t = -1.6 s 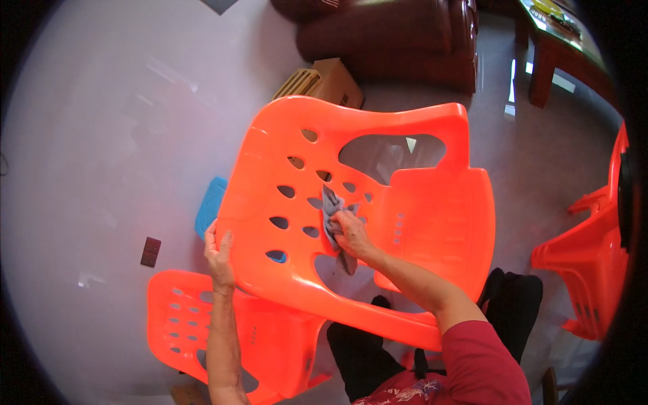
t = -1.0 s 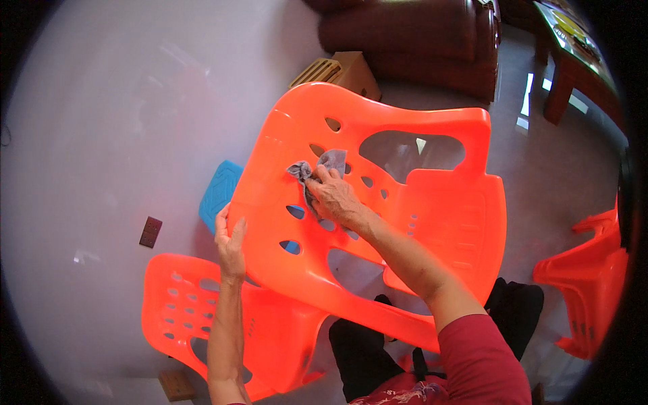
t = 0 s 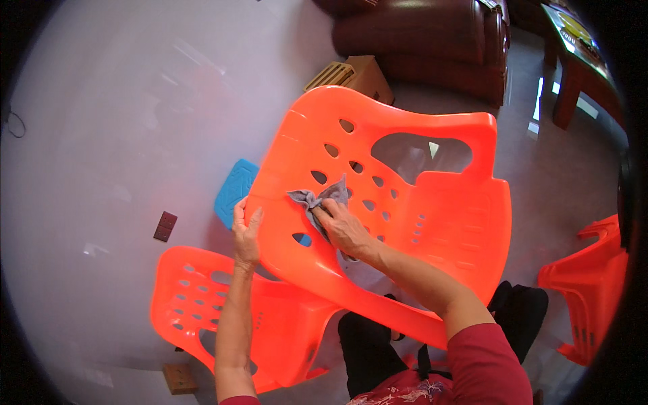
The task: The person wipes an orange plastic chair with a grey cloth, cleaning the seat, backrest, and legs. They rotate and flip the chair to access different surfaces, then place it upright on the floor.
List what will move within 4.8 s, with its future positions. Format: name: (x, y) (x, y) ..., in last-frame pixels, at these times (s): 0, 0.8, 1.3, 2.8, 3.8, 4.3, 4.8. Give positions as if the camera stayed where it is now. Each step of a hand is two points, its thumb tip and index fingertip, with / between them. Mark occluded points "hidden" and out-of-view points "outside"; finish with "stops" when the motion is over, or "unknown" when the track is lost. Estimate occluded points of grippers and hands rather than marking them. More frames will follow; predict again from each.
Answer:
orange plastic armchair: (385, 217) (384, 217) (384, 217) (389, 219) (376, 221) (389, 216) (408, 226)
grey cloth: (324, 205) (348, 212) (400, 241) (370, 228) (328, 251) (429, 308) (435, 309)
right hand: (322, 223)/(314, 209) (349, 232)/(346, 224) (405, 254)/(400, 248) (368, 245)/(367, 239) (331, 288)/(326, 278) (421, 329)/(408, 311) (425, 331)/(426, 312)

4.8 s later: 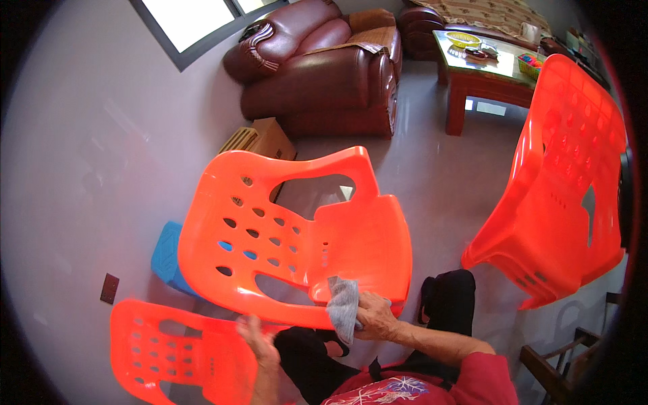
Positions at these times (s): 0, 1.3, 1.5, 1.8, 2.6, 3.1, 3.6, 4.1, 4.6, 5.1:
orange plastic armchair: (302, 246) (343, 210) (343, 215) (339, 220) (317, 231) (275, 188) (275, 112) hidden hidden hidden
grey cloth: (345, 306) (414, 144) (415, 153) (410, 157) (421, 167) (441, 72) hidden hidden hidden hidden
left hand: (250, 315)/(242, 312) (300, 278)/(278, 265) (291, 281)/(275, 268) (301, 318)/(294, 313) (288, 331)/(285, 314) (213, 307)/(223, 276) (136, 240)/(163, 183) (129, 263)/(197, 116) (296, 396)/(448, 82) (553, 304)/(562, 133)
right hand: (346, 327)/(338, 309) (416, 163)/(422, 149) (416, 176)/(427, 157) (410, 184)/(421, 169) (409, 175)/(413, 175) (431, 93)/(429, 80) unknown

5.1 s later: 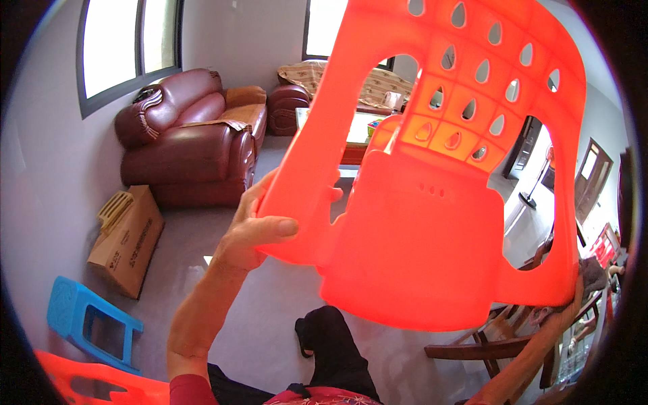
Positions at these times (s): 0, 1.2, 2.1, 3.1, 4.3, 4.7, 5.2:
orange plastic armchair: (435, 177) (450, 183) (465, 178) (437, 191) (345, 217) stops
grey cloth: (590, 275) (584, 295) (545, 231) (501, 220) (363, 269) (292, 310) (305, 294)
left hand: (302, 229)/(322, 166) (380, 204)/(376, 164) (359, 172)/(365, 163) (361, 180)/(352, 184) (164, 349)/(158, 350) outside (114, 373)/(116, 383)
right hand: (573, 289)/(577, 272) (569, 300)/(571, 288) (534, 227)/(535, 226) (494, 214)/(501, 216) (357, 272)/(358, 261) (304, 313)/(299, 301) (312, 300)/(307, 292)

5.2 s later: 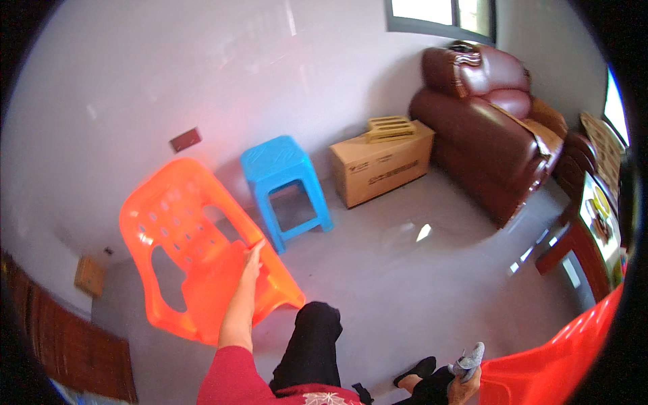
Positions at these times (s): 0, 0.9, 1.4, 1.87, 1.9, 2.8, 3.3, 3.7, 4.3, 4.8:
orange plastic armchair: (208, 258) (249, 274) (375, 274) (382, 264) (376, 259) (344, 262) (363, 238) (370, 245) (408, 251) (396, 241)
grey cloth: (469, 362) (468, 370) (468, 370) (466, 365) (467, 364) (474, 260) (497, 278) (471, 298) (376, 312) (412, 304)
left hand: (264, 241)/(255, 245) (294, 258)/(288, 250) (416, 283)/(411, 264) (316, 259)/(305, 231) (299, 257)/(284, 232) (312, 250)/(312, 245) (351, 236)/(349, 234) (332, 244)/(335, 242) (314, 290)/(312, 280) (329, 286)/(329, 283)
right hand: (465, 372)/(471, 363) (458, 383)/(478, 373) (458, 383)/(478, 372) (456, 380)/(476, 367) (457, 379)/(476, 366) (467, 250)/(482, 241) (498, 262)/(513, 258) (469, 285)/(486, 279) (357, 314)/(375, 305) (399, 312)/(410, 299)

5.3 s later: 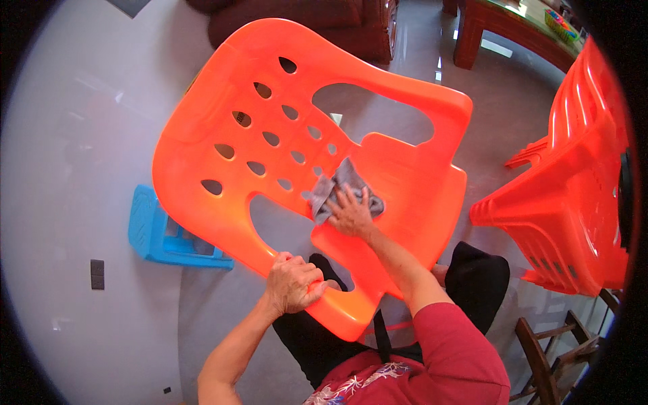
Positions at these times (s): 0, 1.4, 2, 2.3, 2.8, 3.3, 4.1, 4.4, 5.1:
orange plastic armchair: (319, 180) (344, 189) (334, 182) (327, 180) (332, 183) (333, 188) (333, 191) (336, 188) (334, 180)
grey cloth: (340, 194) (417, 269) (404, 199) (382, 154) (343, 223) (362, 263) (340, 268) (343, 290) (404, 177)
left hand: (322, 284)/(314, 283) (316, 271)/(311, 269) (320, 280)/(315, 278) (328, 287)/(318, 281) (325, 281)/(317, 277) (325, 276)/(322, 269) (321, 274)/(322, 265) (320, 273)/(319, 264) (320, 282)/(320, 272)
right hand: (332, 216)/(329, 197) (401, 272)/(405, 267) (394, 225)/(393, 202) (366, 172)/(367, 151) (333, 254)/(322, 236) (362, 286)/(352, 272) (355, 266)/(348, 277) (360, 308)/(347, 291) (406, 191)/(408, 177)

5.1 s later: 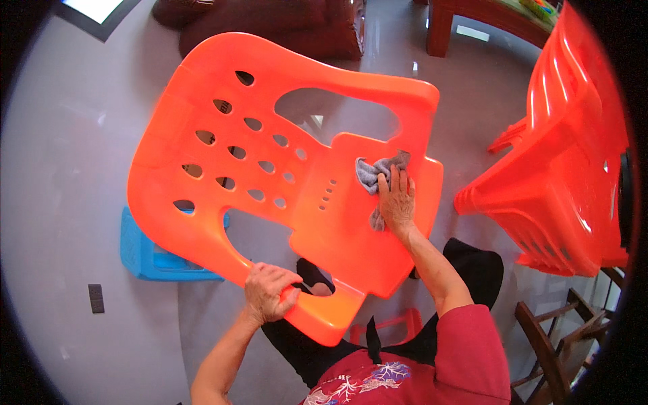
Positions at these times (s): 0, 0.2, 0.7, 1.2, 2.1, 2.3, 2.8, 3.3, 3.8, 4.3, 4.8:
orange plastic armchair: (302, 188) (300, 184) (304, 186) (315, 193) (311, 188) (314, 191) (306, 201) (303, 204) (306, 202) (288, 212) (271, 204)
grey cloth: (380, 176) (357, 146) (368, 148) (429, 225) (441, 173) (446, 195) (401, 278) (351, 282) (325, 277) (303, 321) (233, 257)
left hand: (297, 291)/(297, 282) (299, 294)/(296, 285) (298, 294)/(297, 283) (301, 283)/(299, 278) (284, 292)/(286, 286) (289, 288)/(289, 282) (294, 280)/(290, 277) (297, 282)/(292, 280) (303, 282)/(298, 279) (291, 279)/(272, 259) (159, 242)/(180, 215)
right hand: (383, 190)/(383, 176) (361, 159)/(357, 140) (375, 167)/(371, 147) (425, 221)/(443, 210) (440, 168)/(421, 172) (439, 190)/(422, 191) (384, 265)/(379, 268) (350, 303)/(348, 292) (339, 299)/(330, 290) (330, 334)/(309, 327) (258, 283)/(241, 274)

